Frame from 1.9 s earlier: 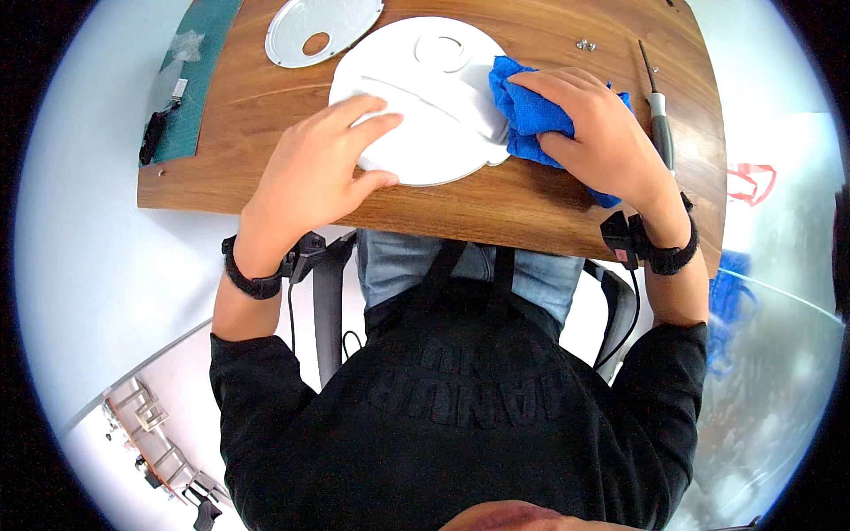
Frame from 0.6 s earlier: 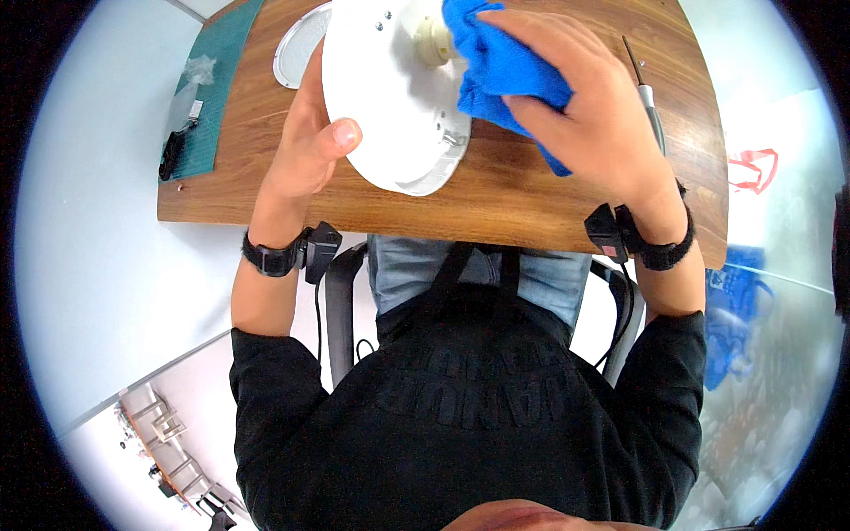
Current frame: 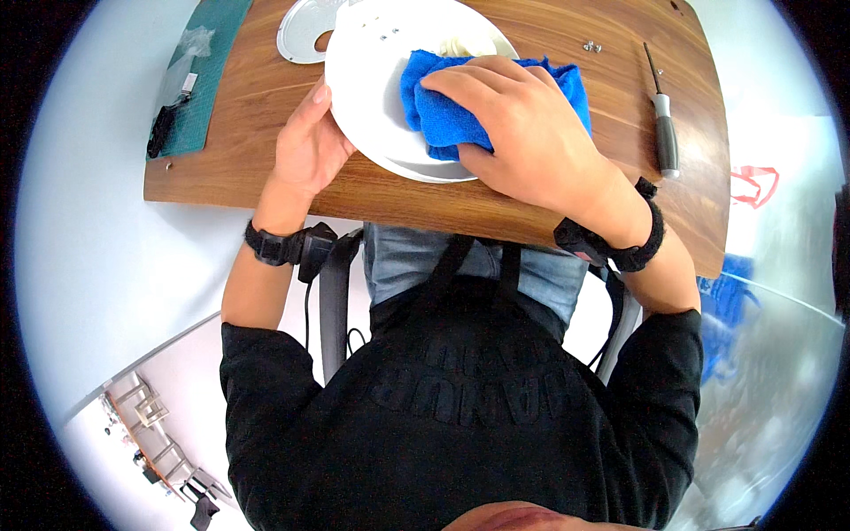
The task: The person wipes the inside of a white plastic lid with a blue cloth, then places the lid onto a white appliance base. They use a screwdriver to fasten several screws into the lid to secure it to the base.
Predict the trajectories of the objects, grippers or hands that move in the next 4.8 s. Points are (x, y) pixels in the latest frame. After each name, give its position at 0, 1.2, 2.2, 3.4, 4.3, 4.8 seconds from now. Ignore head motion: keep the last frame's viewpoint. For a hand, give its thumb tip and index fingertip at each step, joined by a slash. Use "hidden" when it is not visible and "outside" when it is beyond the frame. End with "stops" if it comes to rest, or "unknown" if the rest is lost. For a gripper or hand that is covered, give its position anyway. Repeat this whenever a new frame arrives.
white plastic lid: (418, 82) (441, 87) (438, 81) (449, 71) (440, 84) (443, 79)
blue cloth: (485, 104) (453, 88) (474, 84) (473, 49) (508, 73) (511, 55)
left hand: (318, 82)/(359, 60) (357, 104)/(362, 61) (373, 104)/(373, 59) (414, 162)/(415, 130) (426, 167)/(421, 161) (424, 160)/(422, 158)
right hand: (468, 138)/(433, 83) (431, 134)/(396, 128) (464, 125)/(434, 131) (490, 72)/(423, 38) (478, 118)/(471, 110) (467, 86)/(472, 81)

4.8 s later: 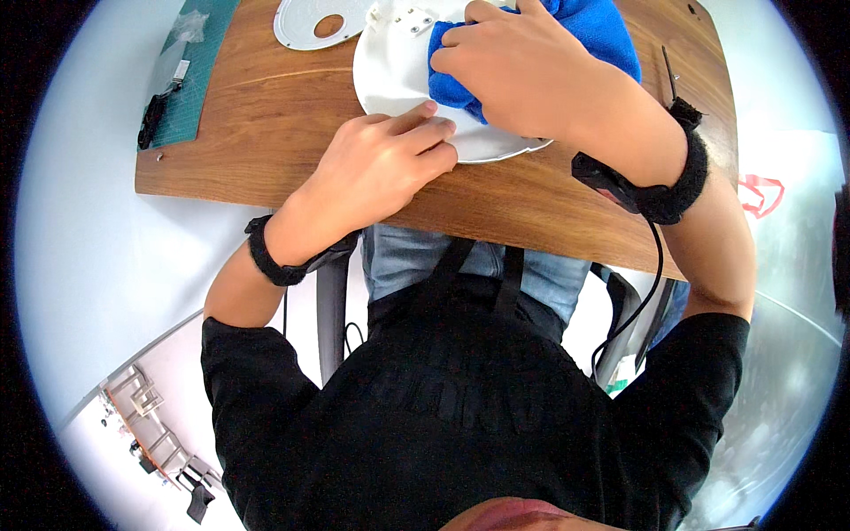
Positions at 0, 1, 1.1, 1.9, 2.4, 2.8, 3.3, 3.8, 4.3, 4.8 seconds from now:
white plastic lid: (454, 72) (457, 72) (456, 70) (462, 67) (472, 60) (473, 69) (473, 72) (472, 69) (476, 75) (478, 82)
blue cloth: (531, 50) (599, 59) (602, 60) (602, 76) (596, 123) (606, 113) (602, 114) (630, 109) (615, 123) (627, 114)
left hand: (431, 157)/(428, 155) (437, 160)/(429, 149) (437, 156)/(430, 149) (416, 152)/(413, 142) (488, 164)/(490, 141) (472, 158)/(469, 146) (462, 163)/(462, 146) (485, 163)/(492, 140) (456, 159)/(477, 155) (443, 160)/(446, 158)
right hand: (481, 81)/(486, 76) (566, 90)/(550, 77) (566, 89)/(559, 82) (596, 104)/(556, 72) (577, 155)/(546, 122) (589, 145)/(556, 117) (600, 155)/(560, 120) (641, 142)/(592, 89) (613, 149)/(559, 118) (609, 150)/(565, 125)

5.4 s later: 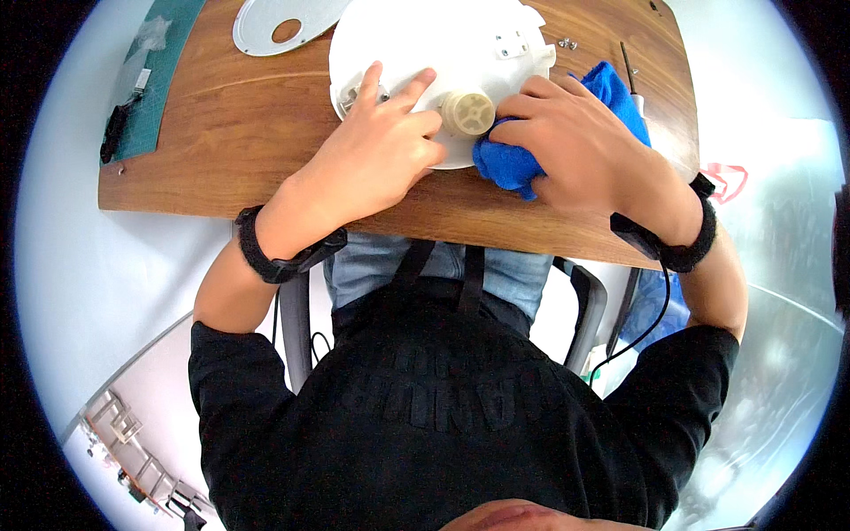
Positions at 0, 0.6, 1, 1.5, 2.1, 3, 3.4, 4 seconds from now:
white plastic lid: (438, 77) (439, 74) (440, 75) (445, 79) (446, 68) (453, 68) (463, 78) (463, 82)
blue cloth: (558, 133) (561, 113) (541, 58) (554, 54) (518, 32) (504, 38) (458, 29) (495, 33)
left hand: (421, 164)/(412, 160) (396, 154)/(405, 157) (401, 159)/(402, 157) (415, 165)/(413, 161) (413, 159)/(407, 151) (394, 152)/(376, 145) (399, 159)/(387, 151) (401, 162)/(383, 153)
right hand: (537, 164)/(509, 141) (557, 120)/(527, 88) (503, 77)/(475, 55) (505, 70)/(487, 59) (477, 46)/(444, 12) (468, 30)/(458, 12) (431, 37)/(409, 20) (447, 49)/(424, 34)

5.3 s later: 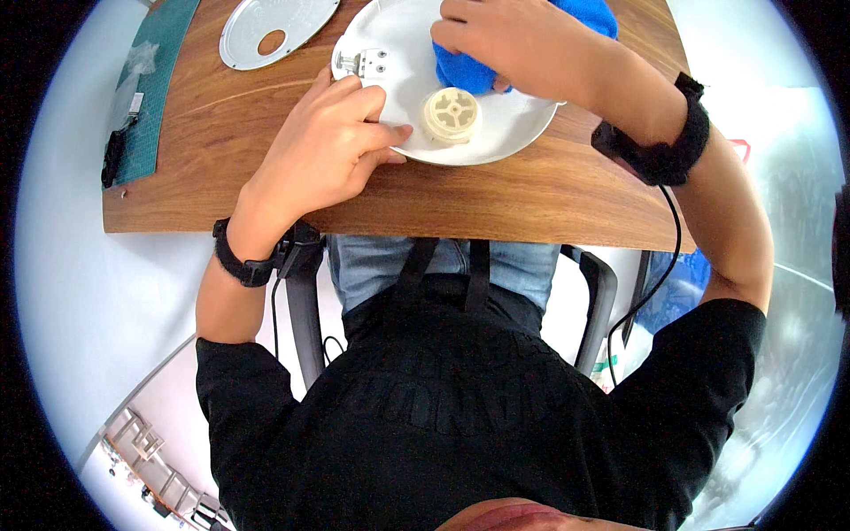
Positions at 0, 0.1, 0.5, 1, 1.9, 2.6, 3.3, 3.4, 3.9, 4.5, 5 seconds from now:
blue cloth: (518, 37) (519, 26) (516, 29) (581, 19) (583, 60) (568, 62) (563, 67) (563, 63) (568, 63) (570, 58) outside
left hand: (384, 150)/(404, 132) (386, 151)/(403, 133) (384, 148)/(401, 133) (390, 155)/(402, 138) (393, 164)/(405, 142) (396, 166)/(407, 144) (404, 167)/(410, 141) (403, 168)/(408, 141) (402, 169)/(410, 142) (402, 169)/(413, 145) (395, 167)/(406, 150)
right hand: (479, 59)/(455, 40) (481, 39)/(457, 20) (485, 34)/(456, 15) (544, 14)/outside (533, 106)/(524, 94) (523, 124)/(514, 121) (518, 137)/(515, 137) (526, 131)/(523, 129) (533, 130)/(536, 123) (544, 105)/(533, 105) (425, 33)/(416, 30)

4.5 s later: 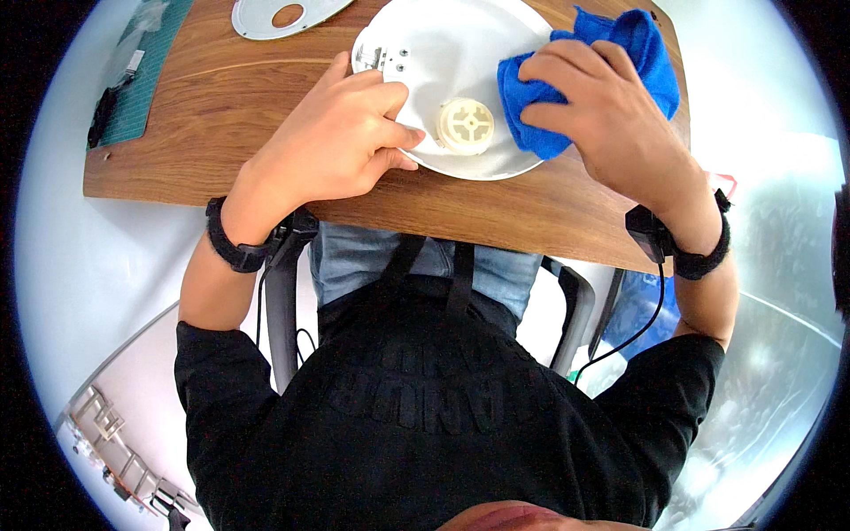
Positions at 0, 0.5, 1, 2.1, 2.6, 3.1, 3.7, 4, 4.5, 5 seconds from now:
white plastic lid: (458, 86) (457, 80) (460, 82) (181, 49) (181, 52) (179, 47) (171, 48) stops
blue cloth: (587, 77) outside (579, 32) (421, 18) (434, 27) (431, 25) outside outside outside outside
left hand: (402, 163)/(417, 140) (395, 159)/(410, 144) (403, 166)/(416, 146) (192, 105)/(187, 100) (191, 93)/(188, 92) (189, 97)/(183, 93) (219, 46)/(218, 22) (546, 17)/outside outside outside
right hand: (555, 118)/(543, 116) (448, 30)/(439, 25) (542, 57)/(513, 42) (410, 50)/(377, 23) (386, 64)/(381, 18) (445, 65)/outside outside outside outside outside

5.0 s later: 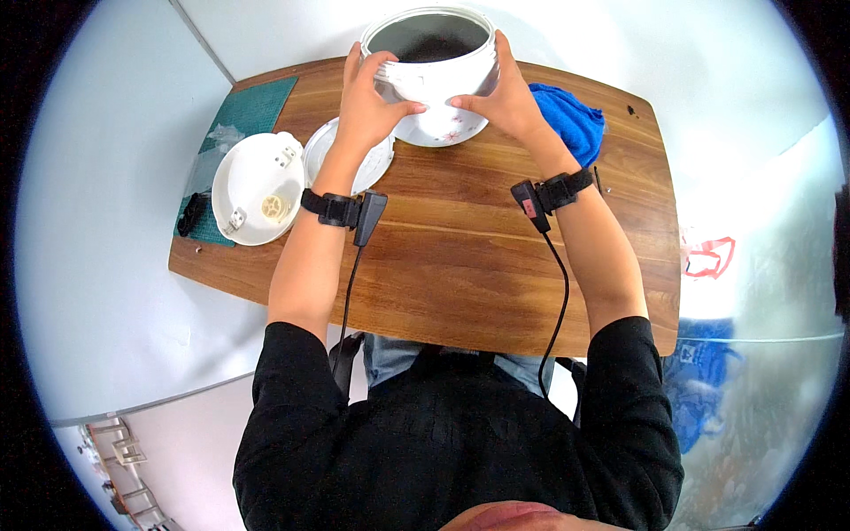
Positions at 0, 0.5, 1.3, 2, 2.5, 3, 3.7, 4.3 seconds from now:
round metal inner lid with hole: (349, 154) (349, 154) (350, 152) (351, 151) (344, 110) (318, 66) (465, 95) (467, 105)
white rice cooker body: (432, 74) (451, 114) (453, 151) stops
left hand: (422, 108)/(393, 55) (440, 161)/(410, 100) (355, 193)/(348, 180) (360, 186)/(357, 183) (326, 140)/(325, 130) (283, 108)/(277, 103) (382, 102)/(387, 91) (381, 113)/(394, 103)
right hand: (448, 105)/(495, 35) (473, 157)/(531, 75) (459, 238)/(458, 226) (428, 253)/(419, 241) (432, 255)/(423, 245) (501, 161)/(492, 144) (520, 142)/(523, 114) (523, 161)/(524, 137)

